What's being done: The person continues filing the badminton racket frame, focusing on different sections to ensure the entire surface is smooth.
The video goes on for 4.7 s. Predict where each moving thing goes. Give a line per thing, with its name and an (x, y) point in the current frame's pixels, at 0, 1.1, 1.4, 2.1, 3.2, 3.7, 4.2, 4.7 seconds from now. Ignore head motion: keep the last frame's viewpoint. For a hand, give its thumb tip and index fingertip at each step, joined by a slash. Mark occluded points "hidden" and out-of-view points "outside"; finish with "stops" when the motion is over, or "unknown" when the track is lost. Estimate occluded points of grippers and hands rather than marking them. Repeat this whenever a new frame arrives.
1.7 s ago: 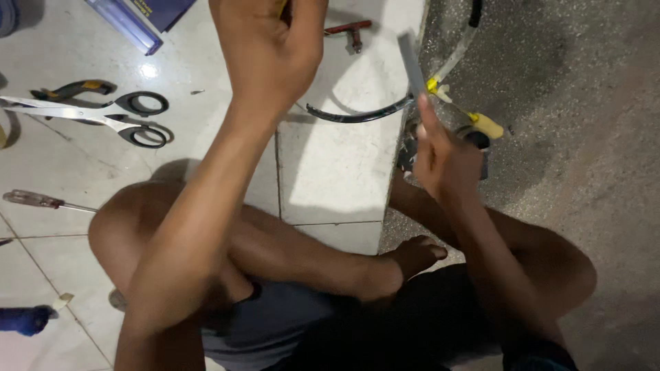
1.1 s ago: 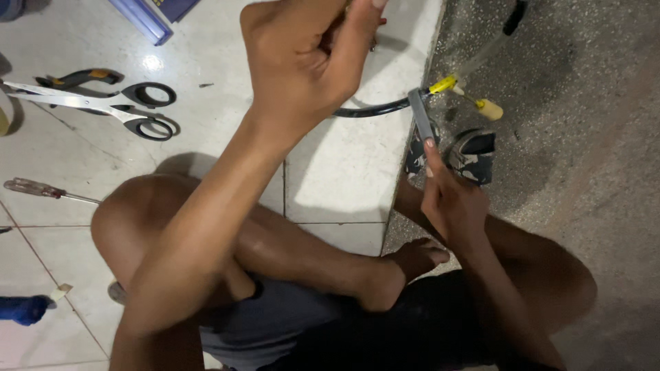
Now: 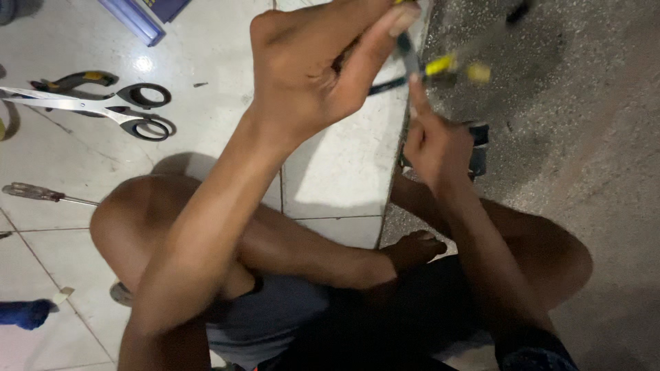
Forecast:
black and white badminton racket with yellow grip: (438, 65) (432, 60) (431, 60) (439, 55) (434, 54) (440, 61) (431, 85) (396, 105)
flat metal hand file: (411, 64) (418, 54) (416, 111) (433, 101) (410, 113) (529, 79) (507, 77) (548, 98)
left hand: (397, 20)/(408, 9) (399, 22)/outside (384, 7)/outside outside outside outside (204, 66)/(156, 9) (419, 131)/(427, 124)
right hand: (418, 115)/(415, 81) (422, 107)/(427, 78) (430, 164)/(424, 133) (440, 153)/(440, 124) (422, 161)/(420, 132) (481, 110)/(479, 114) (450, 103)/(452, 118) (427, 126)/(465, 149)

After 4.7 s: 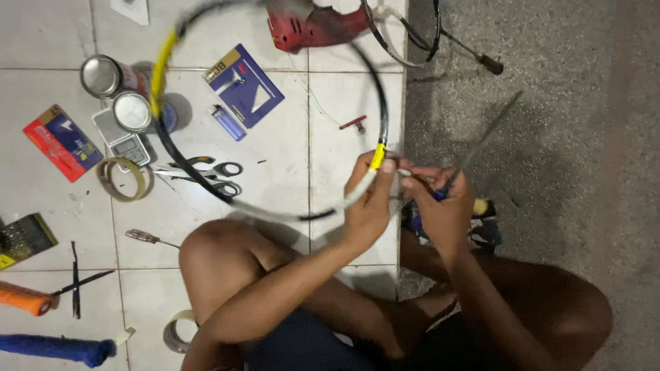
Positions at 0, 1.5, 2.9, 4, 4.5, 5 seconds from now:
black and white badminton racket with yellow grip: (378, 157) (388, 139) (389, 129) stops
flat metal hand file: (477, 147) (430, 170) (405, 140) (401, 144) (396, 153) (403, 144)
left hand: (388, 163)/(395, 161) (393, 148)/(388, 137) (393, 135)/(381, 133) stops
right hand: (406, 174)/(436, 187) (425, 206)/(430, 179) (382, 180)/(399, 154) (374, 184)/(394, 159) (372, 196)/(391, 169) (379, 184)/(403, 160)

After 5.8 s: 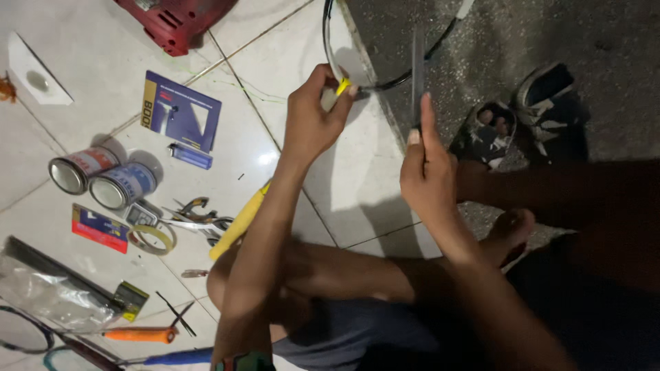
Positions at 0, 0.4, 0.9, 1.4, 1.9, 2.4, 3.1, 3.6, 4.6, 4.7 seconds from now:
black and white badminton racket with yellow grip: (344, 83) (332, 113) (326, 109) (330, 112) (332, 113) (335, 118) (333, 117) (332, 115) stops
flat metal hand file: (418, 80) (383, 120) (354, 134) (351, 107) (354, 121) (354, 117) (352, 100) (346, 108) (353, 127) (350, 120)
left hand: (353, 87)/(342, 87) (338, 114)/(327, 103) (338, 110)/(324, 106) (335, 112)/(326, 108) (341, 114)/(331, 108) (343, 121)/(333, 114) (340, 119)/(328, 114) (341, 118)/(329, 113) (337, 114)/(327, 110) (337, 112)/(326, 108)
right hand: (413, 139)/(430, 97) (396, 171)/(392, 136) (366, 179)/(359, 146) (363, 161)/(358, 125) (366, 176)/(361, 139) (369, 172)/(365, 137) (363, 158)/(360, 121) (360, 165)/(356, 131) (364, 187)/(362, 148) (364, 178)/(362, 138)

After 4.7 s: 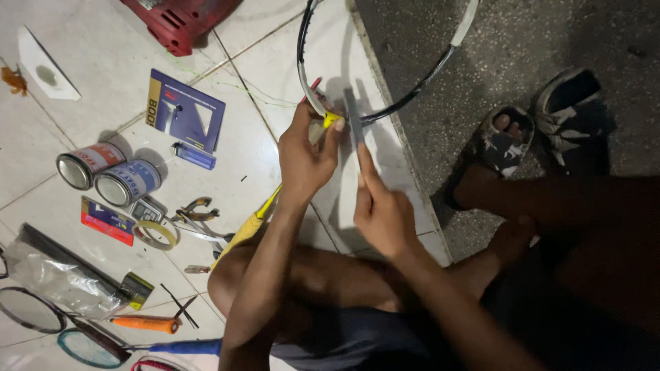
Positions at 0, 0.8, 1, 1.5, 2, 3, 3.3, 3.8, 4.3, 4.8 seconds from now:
black and white badminton racket with yellow grip: (331, 118) (332, 118) (330, 117) (319, 131) (323, 135) (321, 132) (319, 131) (319, 131) (316, 128) (310, 122)
flat metal hand file: (355, 125) (356, 118) (356, 137) (375, 132) (341, 122) (340, 121) (341, 129) (341, 118) (337, 117) (337, 133)
left hand: (340, 119)/(329, 114) (339, 119)/(326, 114) (341, 119)/(328, 111) (322, 136)/(316, 130) (323, 142)/(312, 136) (324, 134)/(316, 124) (321, 132)/(316, 124) (320, 133)/(315, 127) (319, 130)/(313, 119) (315, 124)/(309, 114)
right hand: (367, 185)/(367, 145) (366, 183)/(365, 144) (364, 194)/(362, 157) (389, 192)/(384, 155) (363, 177)/(352, 144) (359, 176)/(350, 143) (359, 187)/(352, 150) (355, 178)/(346, 142) (354, 174)/(348, 135) (357, 188)/(349, 154)

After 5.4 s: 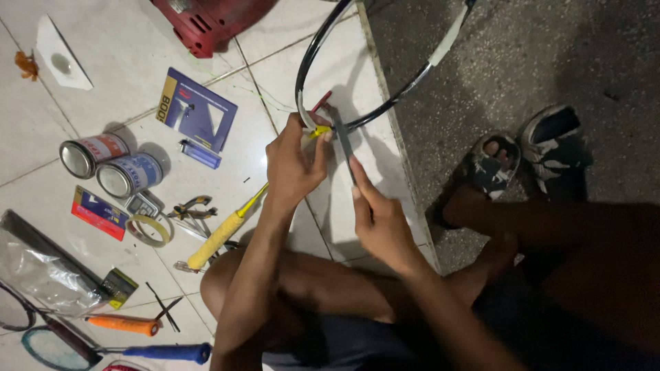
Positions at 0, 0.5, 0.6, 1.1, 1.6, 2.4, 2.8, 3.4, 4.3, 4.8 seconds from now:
black and white badminton racket with yellow grip: (321, 130) (318, 128) (320, 129) (319, 135) (325, 148) (325, 153) (317, 144) stops
flat metal hand file: (344, 142) (340, 144) (341, 126) (341, 138) (364, 166) (334, 141) (329, 128) (336, 149) (335, 145) (334, 141)
left hand: (325, 132)/(321, 123) (323, 131)/(316, 121) (324, 132)/(316, 120) (324, 139)/(315, 130) (320, 155)/(318, 141) (322, 153)/(325, 144) (321, 151)/(319, 137) (317, 146)/(308, 138) (319, 148)/(307, 142) (320, 149)/(308, 144)
right hand: (360, 193)/(354, 161) (353, 198)/(349, 166) (355, 180)/(351, 146) (362, 186)/(354, 156) (378, 216)/(372, 182) (356, 192)/(347, 163) (354, 184)/(342, 155) (355, 198)/(345, 169) (345, 198)/(341, 163) (343, 197)/(339, 159)

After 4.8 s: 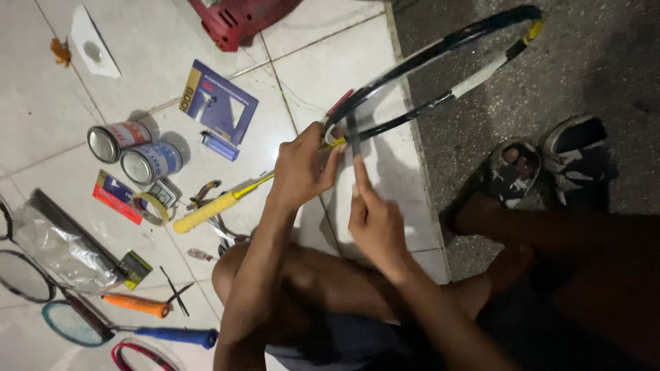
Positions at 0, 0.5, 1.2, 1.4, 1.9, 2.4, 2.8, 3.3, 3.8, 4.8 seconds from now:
black and white badminton racket with yellow grip: (337, 141) (340, 145) (337, 146) (337, 144) (339, 142) (335, 139) (334, 136) (335, 138) (337, 149) (343, 159)
flat metal hand file: (354, 139) (357, 147) (353, 140) (356, 160) (354, 143) (354, 145) (351, 145) (351, 151) (350, 143) (360, 169)
left hand: (340, 147)/(329, 141) (340, 149)/(336, 141) (342, 149)/(335, 142) (339, 151)/(328, 142) (342, 150)/(336, 142) (336, 145)/(328, 139) (339, 141)/(333, 133) (341, 142)/(327, 139) (343, 154)/(339, 147) (336, 166)/(339, 161)
right hand: (359, 196)/(358, 158) (368, 204)/(364, 168) (370, 186)/(363, 155) (372, 207)/(364, 175) (370, 189)/(362, 159) (370, 189)/(362, 159) (367, 197)/(362, 164) (367, 201)/(361, 169) (373, 188)/(363, 159) (379, 217)/(372, 189)

